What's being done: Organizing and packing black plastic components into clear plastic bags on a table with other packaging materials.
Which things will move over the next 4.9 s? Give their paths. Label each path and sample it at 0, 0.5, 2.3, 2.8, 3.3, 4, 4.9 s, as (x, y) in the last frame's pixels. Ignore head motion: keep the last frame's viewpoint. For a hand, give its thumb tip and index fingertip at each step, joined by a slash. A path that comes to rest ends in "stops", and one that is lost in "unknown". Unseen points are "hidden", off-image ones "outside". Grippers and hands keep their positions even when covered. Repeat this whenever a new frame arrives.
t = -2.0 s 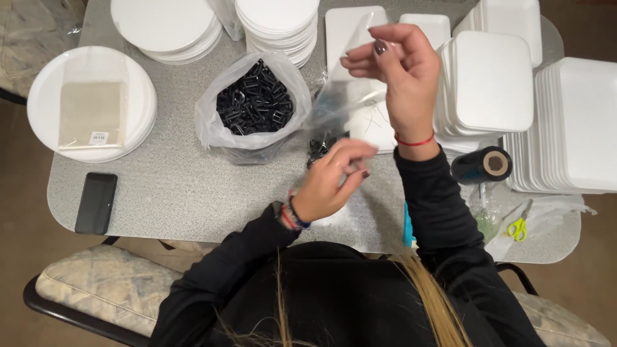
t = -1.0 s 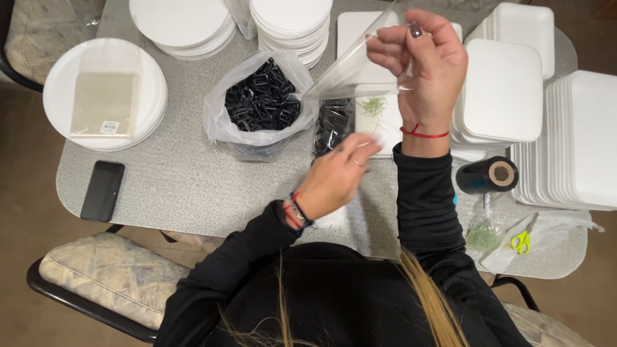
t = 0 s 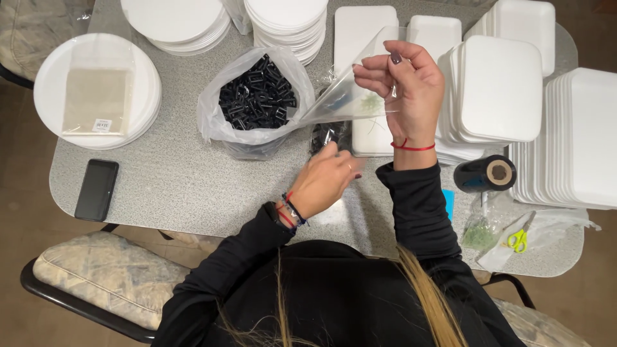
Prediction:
clear plastic bag: (349, 92) (339, 106) (339, 122) (340, 123) (324, 130) (348, 180) (311, 196)
left hand: (357, 175)/(360, 160) (346, 159)/(346, 173) unknown
right hand: (398, 58)/(388, 45) (389, 65)/(376, 57) (387, 67)/(376, 63) (391, 72)/(380, 65) (361, 96)/(356, 94) (367, 143)/(355, 136) (335, 160)/(341, 160)

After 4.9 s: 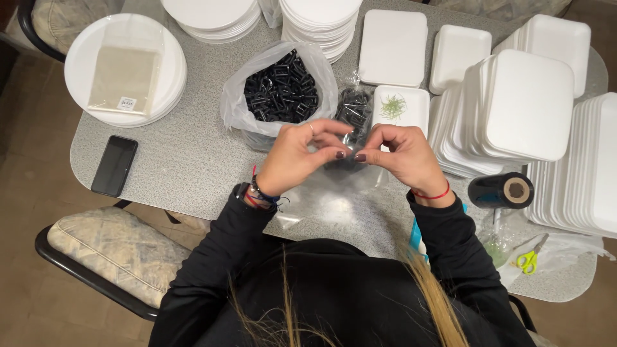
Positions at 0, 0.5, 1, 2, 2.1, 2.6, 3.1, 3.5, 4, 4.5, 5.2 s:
clear plastic bag: (333, 188) (337, 177) (323, 162) (288, 127) (290, 127) (319, 197) (322, 192) (311, 189) (305, 187) (276, 179) (264, 180)
left hand: (342, 153)/(347, 135) (335, 146)/(326, 145) (272, 123)/(276, 100) (195, 126)/(193, 116) (198, 130)/(195, 116) (290, 167)/(288, 159) (325, 169)/(317, 141) (284, 148)/(282, 141) (295, 158)/(291, 151) (324, 195)/(331, 190) (293, 182)/(298, 173)
right hand: (360, 155)/(366, 155) (361, 168)/(357, 145) (371, 165)/(367, 148) (395, 143)/(388, 138) (395, 142)/(388, 139) (360, 156)/(373, 163) (340, 158)/(334, 169) (338, 164)/(341, 175) (321, 184)/(307, 177) (297, 193)/(283, 177) (319, 211)/(298, 205)

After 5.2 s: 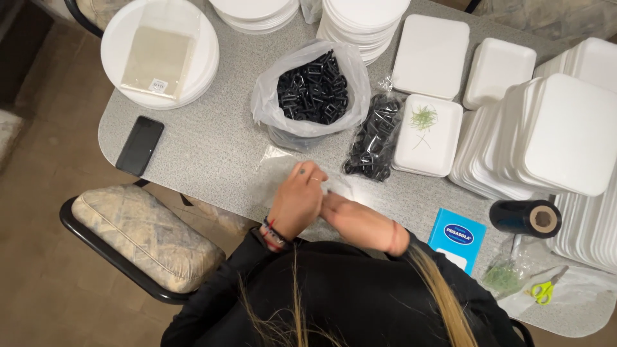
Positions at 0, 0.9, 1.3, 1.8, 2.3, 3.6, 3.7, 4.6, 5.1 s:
clear plastic bag: (287, 183) (302, 168) (298, 161) (316, 156) (333, 154) (358, 137) stops
black plastic clip: hidden hidden (325, 114) (361, 82) (354, 125) hidden hidden hidden hidden
left hand: (317, 188)/(323, 180) (286, 159)/(294, 155) (294, 150)/(300, 144) (310, 130)/(327, 122) (330, 122)/(349, 101) (318, 88)/(325, 81) (321, 95)/(327, 92) (359, 111)/(365, 103) (339, 114)/(343, 113)
right hand: (338, 219)/(318, 210) (307, 126)/(307, 119) (329, 113)/(327, 107) (365, 89)/(365, 85) (363, 136)/(365, 130) (382, 118)/(387, 121) (380, 116)/(384, 119) stops

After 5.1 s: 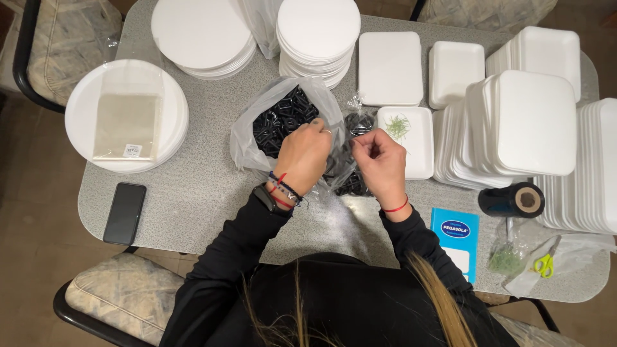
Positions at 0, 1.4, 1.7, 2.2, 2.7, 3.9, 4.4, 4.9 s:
black plastic clip: hidden hidden hidden hidden hidden (328, 138) (336, 159) hidden
left hand: (315, 148)/(319, 146) (308, 120)/(311, 116) (340, 147)/(340, 145) (295, 105)/(297, 98) (293, 137)/(292, 127) (307, 136)/(309, 131) (331, 153)/(330, 146) (283, 127)/(291, 123)

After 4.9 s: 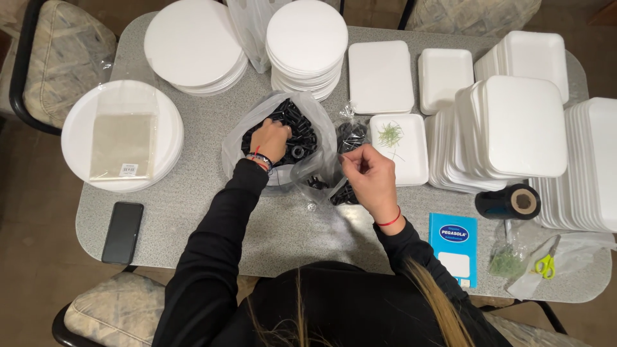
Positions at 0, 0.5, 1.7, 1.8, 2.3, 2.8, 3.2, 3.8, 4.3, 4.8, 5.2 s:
black plastic clip: hidden hidden hidden hidden (295, 130) (325, 168) hidden hidden hidden hidden hidden
black plastic clip: hidden hidden hidden hidden hidden hidden hidden hidden hidden (327, 154) (330, 168)
left hand: (279, 140)/(287, 136) (277, 138)/(279, 136) (300, 152)/(300, 143) (297, 154)/(297, 144) (284, 139)/(282, 133) (320, 168)/(320, 161) (306, 164)/(310, 145) (299, 121)/(297, 117) (290, 120)/(294, 117) (315, 164)/(315, 155) (312, 174)/(326, 164)

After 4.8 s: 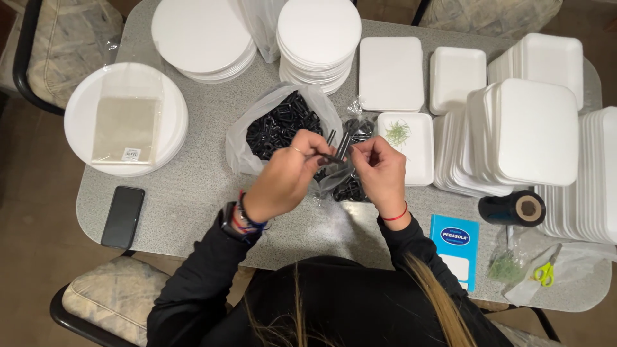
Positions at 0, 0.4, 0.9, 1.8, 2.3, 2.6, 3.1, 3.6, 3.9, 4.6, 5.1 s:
black plastic clip: (335, 148) (337, 163) hidden hidden hidden hidden hidden hidden hidden hidden hidden
black plastic clip: hidden hidden hidden hidden (294, 114) (289, 115) (332, 163) (327, 157) (327, 168) hidden hidden
left hand: (322, 158)/(323, 148) (318, 168)/(333, 158) (319, 173)/(327, 166) (304, 115)/(300, 115) (289, 112)/(286, 112) (282, 113)/(280, 111) (323, 160)/(325, 153) (318, 154)/(314, 150) (316, 167)/(321, 158) (296, 127)/(305, 118) (307, 144)/(308, 138)

